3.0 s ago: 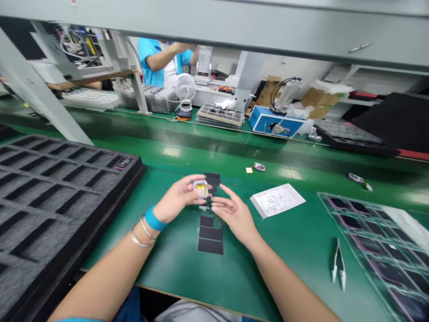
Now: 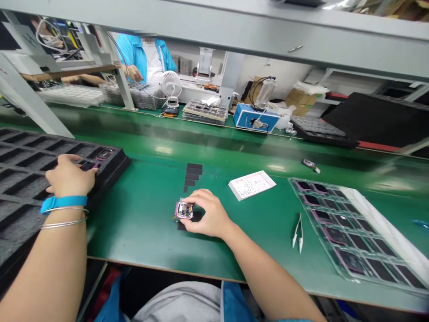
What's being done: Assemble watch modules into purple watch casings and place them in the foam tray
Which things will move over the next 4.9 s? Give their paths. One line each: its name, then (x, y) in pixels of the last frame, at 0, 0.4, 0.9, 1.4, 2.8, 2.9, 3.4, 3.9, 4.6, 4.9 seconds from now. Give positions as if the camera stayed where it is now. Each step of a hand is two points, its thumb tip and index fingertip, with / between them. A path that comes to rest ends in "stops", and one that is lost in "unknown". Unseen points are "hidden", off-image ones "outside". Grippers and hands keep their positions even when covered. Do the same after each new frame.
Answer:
purple watch casing with module: (184, 210) (184, 209) (184, 206) (185, 197) (189, 183) (189, 184) (189, 183) (187, 180) (191, 183) (194, 184)
left hand: (99, 165)/(81, 159) (98, 165)/(79, 162) (99, 167)/(81, 165) (152, 163)/(153, 160) (192, 194)/(196, 179) (192, 194)/(196, 179) (192, 193)/(195, 179) (189, 183)/(191, 172) (192, 189)/(194, 177) (197, 191)/(196, 179)
right hand: (183, 219)/(181, 204) (184, 217)/(181, 203) (185, 212)/(183, 200) (189, 202)/(184, 191) (195, 191)/(193, 192) (195, 192)/(193, 192) (194, 191)/(194, 193) (217, 177)/(219, 180) (200, 188)/(197, 190) (201, 188)/(198, 190)

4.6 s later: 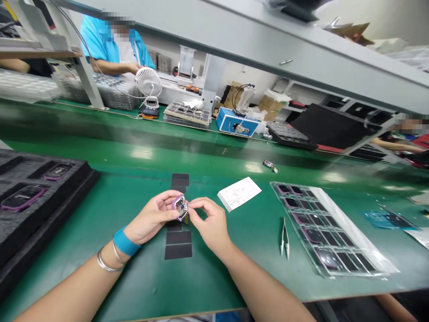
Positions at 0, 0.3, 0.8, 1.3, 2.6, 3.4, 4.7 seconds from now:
purple watch casing with module: (180, 207) (183, 207) (172, 199) (180, 217) (170, 212) (172, 213) (175, 215)
left hand: (182, 213)/(183, 196) (187, 214)/(184, 197) (171, 199)/(175, 189) (182, 216)/(189, 206) (178, 205)/(178, 201) (181, 206)/(180, 201) (184, 208)/(182, 205)
right hand: (189, 209)/(187, 211) (191, 208)/(187, 211) (187, 215)/(183, 207) (190, 221)/(185, 213) (184, 219)/(180, 217) (185, 218)/(183, 221) (181, 216)/(181, 215)

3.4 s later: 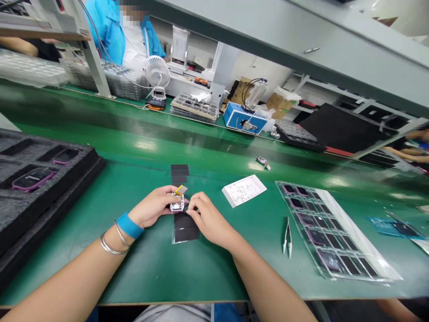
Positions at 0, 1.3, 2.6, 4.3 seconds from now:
left hand: (186, 197)/(185, 193) (190, 200)/(187, 197) (192, 201)/(193, 191) (171, 211)/(171, 189)
right hand: (190, 209)/(188, 213) (186, 207)/(187, 207) (187, 206)/(187, 191) (204, 188)/(200, 176)

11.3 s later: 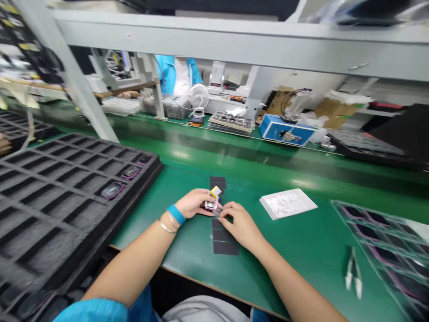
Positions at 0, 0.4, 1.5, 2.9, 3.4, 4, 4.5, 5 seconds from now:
purple watch casing with module: (211, 204) (212, 209) (212, 206) (217, 210) (218, 210) (220, 211) (220, 205) (222, 206)
left hand: (218, 200)/(219, 199) (217, 207)/(218, 204) (222, 202)/(220, 199) (226, 207)/(227, 205) (226, 207)/(227, 204) (230, 214)/(230, 208) (222, 203)/(226, 199) (230, 210)/(232, 203)
right hand: (221, 218)/(219, 221) (218, 219)/(220, 224) (230, 210)/(231, 213) (223, 211)/(224, 206) (228, 206)/(228, 197) (228, 204)/(226, 204) (224, 208)/(215, 207) (221, 212)/(220, 193)

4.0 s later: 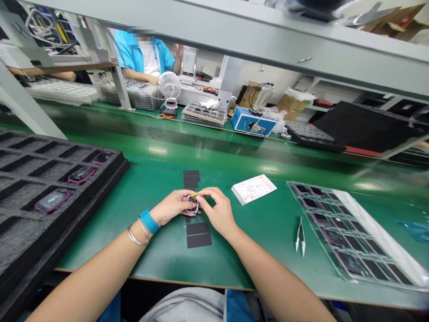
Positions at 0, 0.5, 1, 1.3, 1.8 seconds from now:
purple watch casing with module: (192, 205) (192, 199) (194, 200) (195, 201) (154, 159)
left hand: (201, 207)/(202, 201) (194, 197)/(199, 192) (201, 203)/(203, 195) (202, 203)/(205, 199) (157, 159)/(158, 150)
right hand: (199, 197)/(197, 197) (196, 202)/(187, 202) (193, 206)/(192, 187) (193, 207)/(190, 190) (203, 195)/(202, 181)

